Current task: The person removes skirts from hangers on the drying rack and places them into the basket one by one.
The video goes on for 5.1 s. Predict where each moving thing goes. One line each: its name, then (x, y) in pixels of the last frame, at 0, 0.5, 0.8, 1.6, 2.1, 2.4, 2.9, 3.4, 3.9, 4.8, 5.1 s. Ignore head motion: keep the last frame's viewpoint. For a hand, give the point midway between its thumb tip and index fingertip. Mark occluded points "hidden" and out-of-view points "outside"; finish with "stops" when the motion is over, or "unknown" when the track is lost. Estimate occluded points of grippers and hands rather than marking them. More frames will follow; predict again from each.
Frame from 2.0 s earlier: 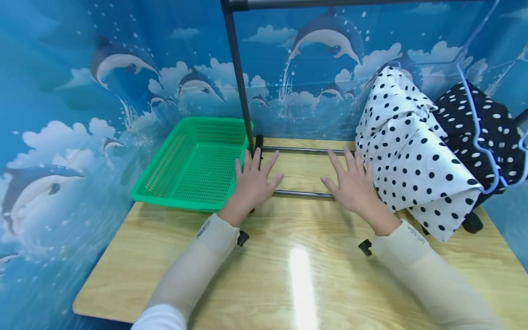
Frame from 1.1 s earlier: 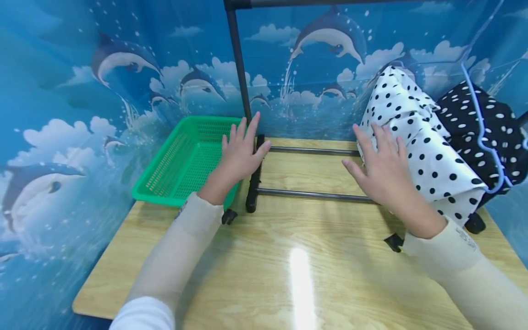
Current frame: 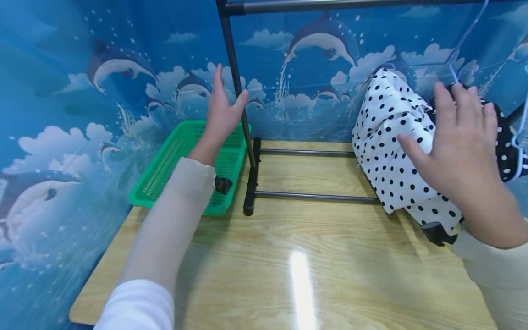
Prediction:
white skirt with black polka dots: (398, 151) (398, 151) (398, 151) (398, 151) (402, 154) (400, 154) (397, 153) (394, 149) (385, 142) (353, 142) (341, 148)
light blue wire hanger: (450, 66) (450, 66) (450, 66) (450, 67) (450, 68) (448, 67) (440, 67) (434, 62) (427, 56) (395, 56) (381, 69)
right hand: (424, 110) (466, 109) (468, 110) (465, 112) (457, 119) (452, 117) (444, 117) (442, 114) (432, 115) (406, 124) (392, 135)

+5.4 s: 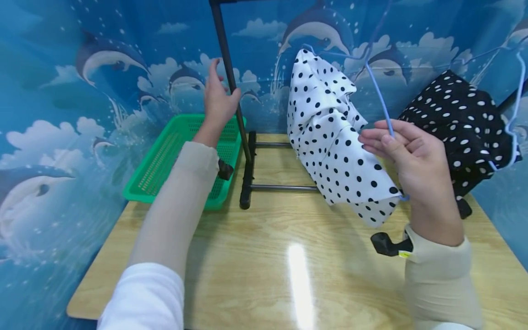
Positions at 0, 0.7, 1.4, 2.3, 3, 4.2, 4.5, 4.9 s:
white skirt with black polka dots: (332, 138) (325, 137) (319, 137) (319, 137) (319, 139) (325, 152) stops
light blue wire hanger: (366, 62) (359, 64) (352, 63) (353, 62) (354, 62) (373, 67) (375, 68) (374, 71)
left hand: (228, 69) (251, 93) (267, 140) (280, 156) (287, 157) (275, 151) stops
right hand: (378, 128) (372, 131) (368, 132) (368, 134) (370, 134) (383, 132) stops

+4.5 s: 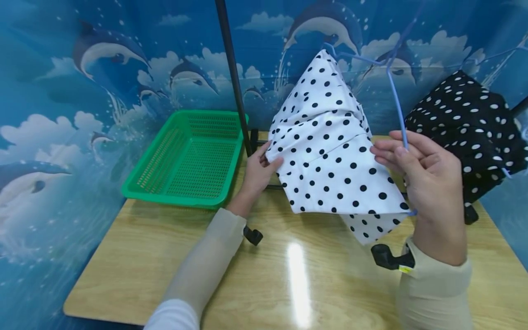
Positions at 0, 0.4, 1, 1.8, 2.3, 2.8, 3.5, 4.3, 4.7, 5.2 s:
white skirt with black polka dots: (328, 151) (327, 151) (322, 150) (322, 151) (327, 155) (328, 155) (312, 153) (305, 154) (302, 150) (306, 152)
light blue wire hanger: (389, 68) (387, 71) (386, 75) (381, 79) (383, 79) (386, 78) (386, 84) (371, 97) (373, 96) (378, 96)
left hand: (277, 148) (277, 149) (272, 149) (273, 149) (282, 163) (288, 166) (265, 138) (260, 130) (258, 133) (266, 149)
right hand: (394, 137) (393, 140) (389, 146) (386, 140) (387, 139) (388, 140) (383, 142) (370, 152) (369, 144) (374, 144)

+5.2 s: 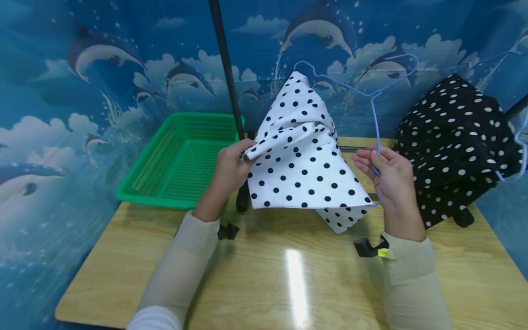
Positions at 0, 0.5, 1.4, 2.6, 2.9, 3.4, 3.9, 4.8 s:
white skirt with black polka dots: (301, 154) (314, 158) (318, 162) (297, 149) (302, 153) (308, 155) (308, 158) (295, 151)
left hand: (260, 151) (268, 167) (279, 177) (249, 138) (255, 150) (265, 173) (264, 169) (242, 142)

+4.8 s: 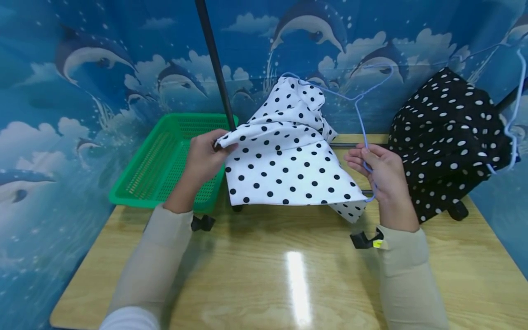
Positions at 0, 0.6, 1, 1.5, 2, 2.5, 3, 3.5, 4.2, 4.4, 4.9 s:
white skirt with black polka dots: (289, 149) (291, 151) (297, 146) (301, 148) (301, 150) (300, 153) (298, 151) (293, 149) stops
left hand: (235, 142) (239, 162) (245, 168) (253, 174) (251, 172) (253, 178) (251, 167) (243, 161) (244, 152) (245, 152) (240, 159)

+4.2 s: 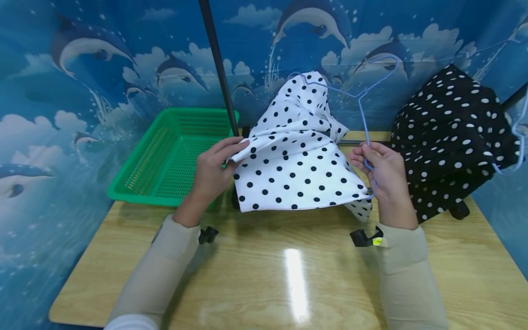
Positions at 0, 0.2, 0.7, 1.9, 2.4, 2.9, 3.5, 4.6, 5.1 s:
white skirt with black polka dots: (297, 148) (297, 148) (296, 151) (295, 152) (288, 146) (289, 148) (301, 152) (303, 146) (306, 141)
light blue wire hanger: (359, 98) (358, 98) (357, 99) (355, 95) (357, 96) (357, 96) (368, 94) (377, 89) (375, 88)
left hand: (245, 149) (246, 149) (241, 156) (236, 159) (226, 147) (232, 154) (245, 166) (238, 147) (247, 143)
right hand: (360, 142) (359, 142) (361, 143) (358, 141) (360, 142) (361, 141) (368, 139) (378, 137) (377, 135)

